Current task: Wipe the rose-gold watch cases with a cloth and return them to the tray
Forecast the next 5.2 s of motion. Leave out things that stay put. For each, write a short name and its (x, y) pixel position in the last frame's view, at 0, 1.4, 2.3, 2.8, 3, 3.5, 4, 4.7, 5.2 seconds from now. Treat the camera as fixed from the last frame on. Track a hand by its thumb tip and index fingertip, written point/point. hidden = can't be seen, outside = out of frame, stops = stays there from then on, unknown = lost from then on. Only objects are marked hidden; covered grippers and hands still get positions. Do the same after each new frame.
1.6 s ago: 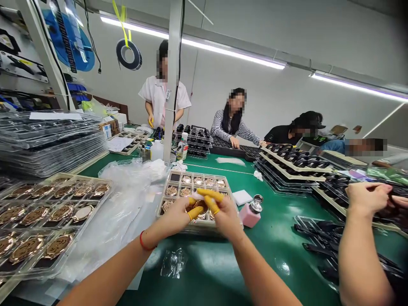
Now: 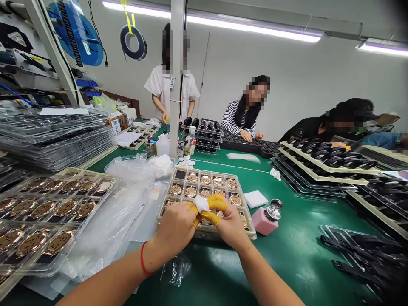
white cleaning cloth: (201, 204) (211, 210) (210, 215) (226, 200) (210, 213) (209, 206) (214, 212) stops
rose-gold watch case: (200, 213) (202, 203) (202, 207) (202, 204) (202, 208) (203, 210) (204, 210) (206, 212) (204, 216)
left hand: (196, 212)/(196, 221) (196, 205)/(203, 206) (206, 216)/(211, 212) (199, 210)/(201, 207) (198, 214)/(203, 216) (206, 217)/(210, 214) (203, 210)/(205, 210) (206, 213)/(206, 213) (201, 213)/(196, 219)
right hand: (202, 211)/(204, 212) (206, 213)/(205, 209) (208, 210)/(205, 200) (219, 198)/(215, 194) (208, 210)/(203, 199) (214, 212)/(211, 203) (216, 212)/(207, 208) (211, 214)/(209, 209) (200, 214)/(207, 214)

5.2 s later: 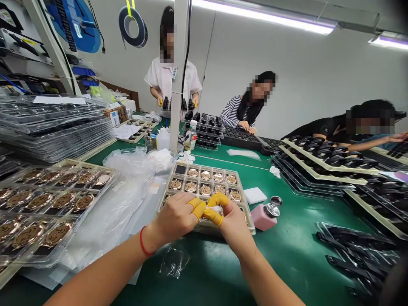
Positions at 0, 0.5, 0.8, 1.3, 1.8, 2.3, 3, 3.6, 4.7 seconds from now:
white cleaning cloth: (215, 211) (215, 214) (215, 212) (212, 226) (223, 248) (216, 197) (267, 189) (258, 205) (223, 199)
rose-gold watch case: (206, 212) (204, 211) (205, 211) (208, 216) (209, 234) (214, 210) (181, 173) hidden (183, 170)
rose-gold watch case: (193, 173) (193, 173) (193, 173) (193, 173) (193, 173) (193, 173) (193, 173) (193, 173) (214, 197)
left hand: (203, 209)/(197, 215) (201, 207)/(194, 215) (200, 206)/(196, 213) (200, 219)/(205, 222) (199, 232)/(199, 230) (218, 210)/(213, 204) (185, 171)/(185, 168) (195, 170)/(193, 166) (210, 199)/(215, 196)
right hand: (202, 210)/(209, 210) (206, 212)/(206, 210) (205, 212)/(207, 209) (206, 231)/(213, 222) (219, 245)/(223, 244) (221, 195)/(217, 201) (278, 179)/(275, 178) (253, 193)/(251, 195) (222, 197)/(217, 193)

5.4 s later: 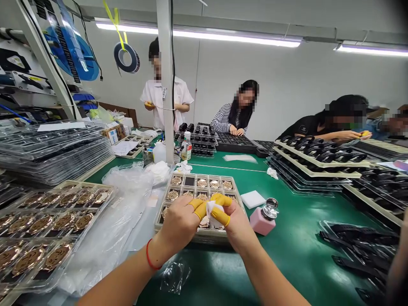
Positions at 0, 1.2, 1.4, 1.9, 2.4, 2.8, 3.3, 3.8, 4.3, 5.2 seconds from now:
white cleaning cloth: (212, 210) (217, 221) (212, 225) (211, 226) (220, 216) (210, 218) (209, 222) (224, 219) (222, 212) (223, 208)
rose-gold watch case: (207, 210) (208, 216) (205, 221) (210, 209) (209, 206) (207, 204) (206, 201) (208, 205) (200, 206) (205, 209)
left hand: (201, 209)/(203, 214) (207, 215)/(211, 214) (207, 221)/(212, 221) (213, 214)/(218, 212) (209, 210)/(209, 208) (213, 208)/(212, 204) (210, 206)/(211, 210) (215, 211)/(206, 225) (206, 212)/(190, 225) (215, 225)/(213, 203)
right hand: (210, 210)/(210, 205) (212, 225)/(210, 218) (209, 233)/(210, 223) (211, 216)/(206, 204) (216, 210)/(206, 210) (208, 213)/(207, 205) (203, 215)/(205, 204) (212, 210)/(214, 225) (208, 212)/(207, 204) (212, 204)/(208, 205)

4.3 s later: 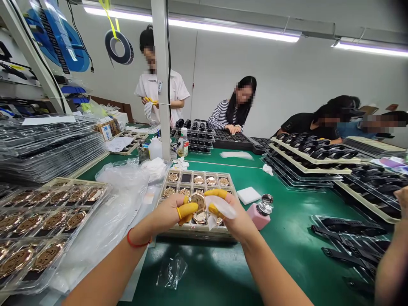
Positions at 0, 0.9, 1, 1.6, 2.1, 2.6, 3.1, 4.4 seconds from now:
white cleaning cloth: (219, 208) (220, 205) (226, 202) (238, 191) (249, 190) (233, 194) (221, 203) (234, 202)
rose-gold watch case: (197, 203) (202, 206) (200, 205) (185, 179) stops
rose-gold watch case: (199, 179) (199, 179) (199, 179) (199, 179) (201, 181) (222, 193) (211, 201) (212, 196)
left hand: (203, 208)/(187, 221) (212, 222)/(210, 199) (210, 217)/(207, 198) (192, 177)/(191, 173) (201, 178)/(199, 174) (220, 196)/(218, 198) (205, 200)/(208, 202) (212, 202)/(215, 204)
right hand: (205, 209)/(204, 200) (209, 200)/(205, 202) (209, 202)/(206, 201) (235, 184)/(234, 181) (249, 180)/(245, 178) (224, 191)/(221, 187) (214, 201)/(214, 199) (219, 199)/(214, 197)

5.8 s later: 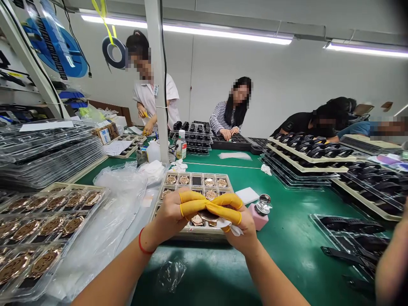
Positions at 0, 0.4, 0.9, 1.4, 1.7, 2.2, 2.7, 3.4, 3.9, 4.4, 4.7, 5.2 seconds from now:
white cleaning cloth: (229, 227) (229, 228) (223, 217) (230, 210) (216, 209) (224, 207) (225, 211) (218, 224) (215, 226) (205, 235) (204, 239) (243, 211)
rose-gold watch case: (208, 215) (208, 218) (213, 207) (204, 198) (202, 198) (207, 202) (210, 204) (208, 207) (206, 208) (200, 209) (199, 211) (213, 210)
left hand: (199, 210)/(211, 205) (200, 215)/(211, 209) (220, 216)/(220, 221) (208, 197)/(206, 190) (211, 200)/(209, 193) (201, 203)/(206, 199) (211, 206)/(211, 202) (214, 210)/(213, 209) (213, 213)/(216, 205) (220, 213)/(227, 233) (213, 222)/(222, 228) (215, 210)/(218, 211)
right hand: (213, 217)/(206, 208) (215, 218)/(207, 209) (215, 197)/(212, 208) (226, 194)/(223, 193) (210, 204)/(207, 198) (214, 204)/(205, 198) (214, 210)/(210, 201) (217, 210)/(208, 198) (211, 221)/(204, 200) (211, 226)/(197, 218) (211, 228)/(194, 219) (232, 207)/(228, 200)

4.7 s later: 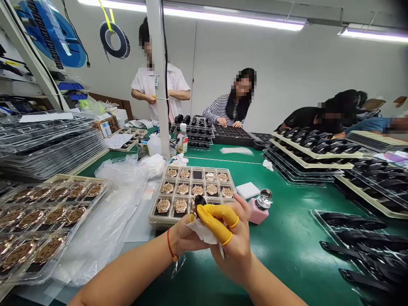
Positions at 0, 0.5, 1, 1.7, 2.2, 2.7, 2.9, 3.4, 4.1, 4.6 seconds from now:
white cleaning cloth: (204, 231) (244, 205) (220, 212) (223, 204) (240, 182) (235, 199) (274, 182) (257, 203) (271, 208) (191, 252)
rose-gold watch case: (199, 204) (213, 204) (212, 199) (208, 199) (194, 172) (195, 173) stops
rose-gold watch case: (210, 176) (210, 176) (210, 176) (210, 176) (210, 176) (210, 176) (209, 175) (190, 200) (192, 272) (190, 256)
left hand: (214, 215)/(223, 221) (215, 203)/(219, 205) (213, 204)/(217, 198) (216, 206)/(215, 191) (194, 165)/(194, 165) unknown
right hand: (211, 221)/(194, 212) (233, 200)/(229, 193) (218, 198)/(213, 189) (212, 198)/(211, 191) (235, 180)/(232, 172) (238, 183)/(231, 181) (284, 179)/(270, 173) (263, 213)/(255, 212) (264, 203)/(264, 199) (199, 256)/(196, 249)

